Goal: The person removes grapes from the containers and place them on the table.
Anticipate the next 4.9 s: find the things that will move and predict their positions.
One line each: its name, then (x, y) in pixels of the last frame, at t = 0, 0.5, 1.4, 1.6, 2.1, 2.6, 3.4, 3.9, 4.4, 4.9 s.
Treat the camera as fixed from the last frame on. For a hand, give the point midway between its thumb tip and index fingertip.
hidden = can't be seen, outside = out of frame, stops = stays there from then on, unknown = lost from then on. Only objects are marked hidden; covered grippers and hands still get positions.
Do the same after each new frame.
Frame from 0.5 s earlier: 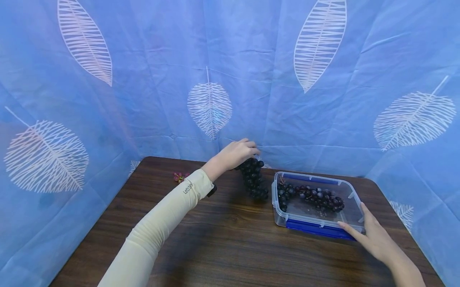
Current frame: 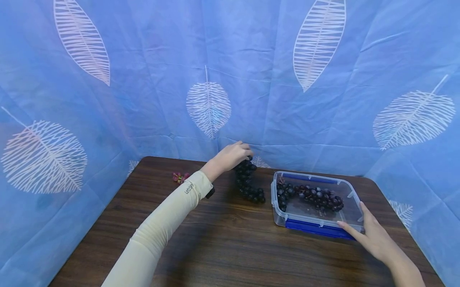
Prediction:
large bunch of black grapes: (244, 180) (240, 181) (238, 182) (237, 182) (234, 183) (233, 179) stops
left hand: (257, 158) (252, 160) (248, 164) (247, 165) (241, 166) (241, 166) (248, 171) (254, 176) (262, 182) (270, 184)

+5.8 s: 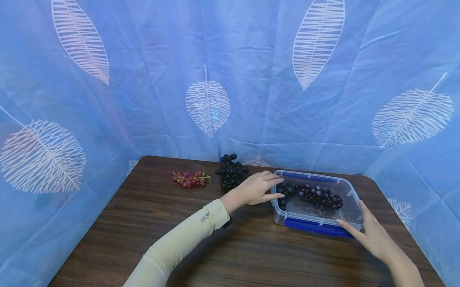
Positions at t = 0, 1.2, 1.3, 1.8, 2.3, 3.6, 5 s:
left hand: (288, 188) (306, 192) (306, 191) (298, 192) (295, 197) (296, 197) (305, 191)

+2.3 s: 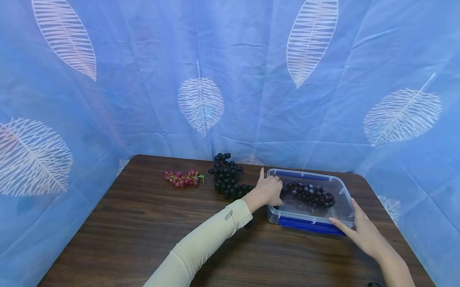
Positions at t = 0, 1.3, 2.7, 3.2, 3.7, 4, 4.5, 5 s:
small bunch of blue-black grapes: (280, 195) (279, 195) (282, 194) (284, 192) (283, 188) (285, 185) (286, 180) (284, 176)
left hand: (289, 196) (290, 195) (298, 189) (299, 187) (299, 184) (299, 182) (299, 177) (299, 172)

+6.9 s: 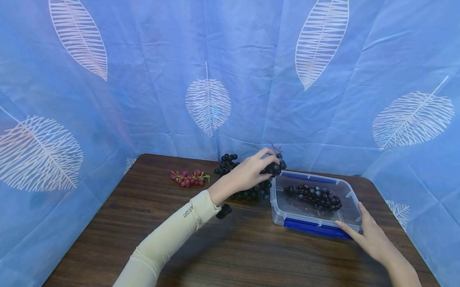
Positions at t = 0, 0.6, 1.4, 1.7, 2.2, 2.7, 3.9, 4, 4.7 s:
small bunch of blue-black grapes: (270, 172) (257, 174) (241, 176) (236, 178) (226, 179) (214, 182) (191, 187) (189, 187) (177, 194)
left hand: (281, 170) (269, 172) (252, 175) (247, 175) (237, 175) (226, 177) (201, 181) (199, 181) (187, 189)

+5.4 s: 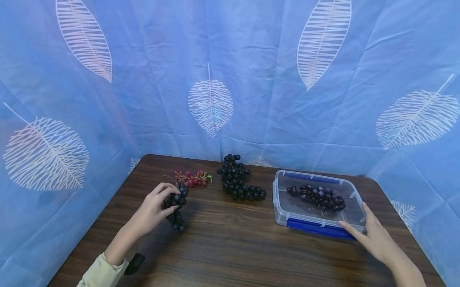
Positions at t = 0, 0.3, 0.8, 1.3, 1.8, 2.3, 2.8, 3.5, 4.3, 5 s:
left hand: (184, 201) (183, 203) (180, 203) (183, 200) (185, 200) (184, 198) (181, 197) (183, 203) (205, 207) (226, 202)

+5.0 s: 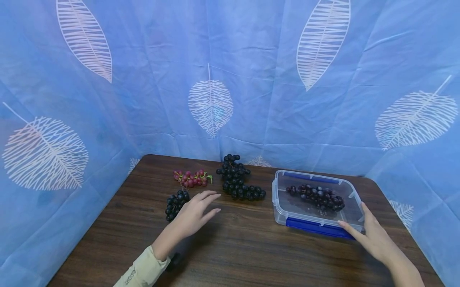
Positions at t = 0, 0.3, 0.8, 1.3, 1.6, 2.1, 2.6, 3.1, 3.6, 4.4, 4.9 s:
left hand: (226, 202) (235, 201) (252, 199) (268, 198) (276, 197) (288, 197) (298, 196) (308, 197) (312, 196) (319, 195) (322, 192)

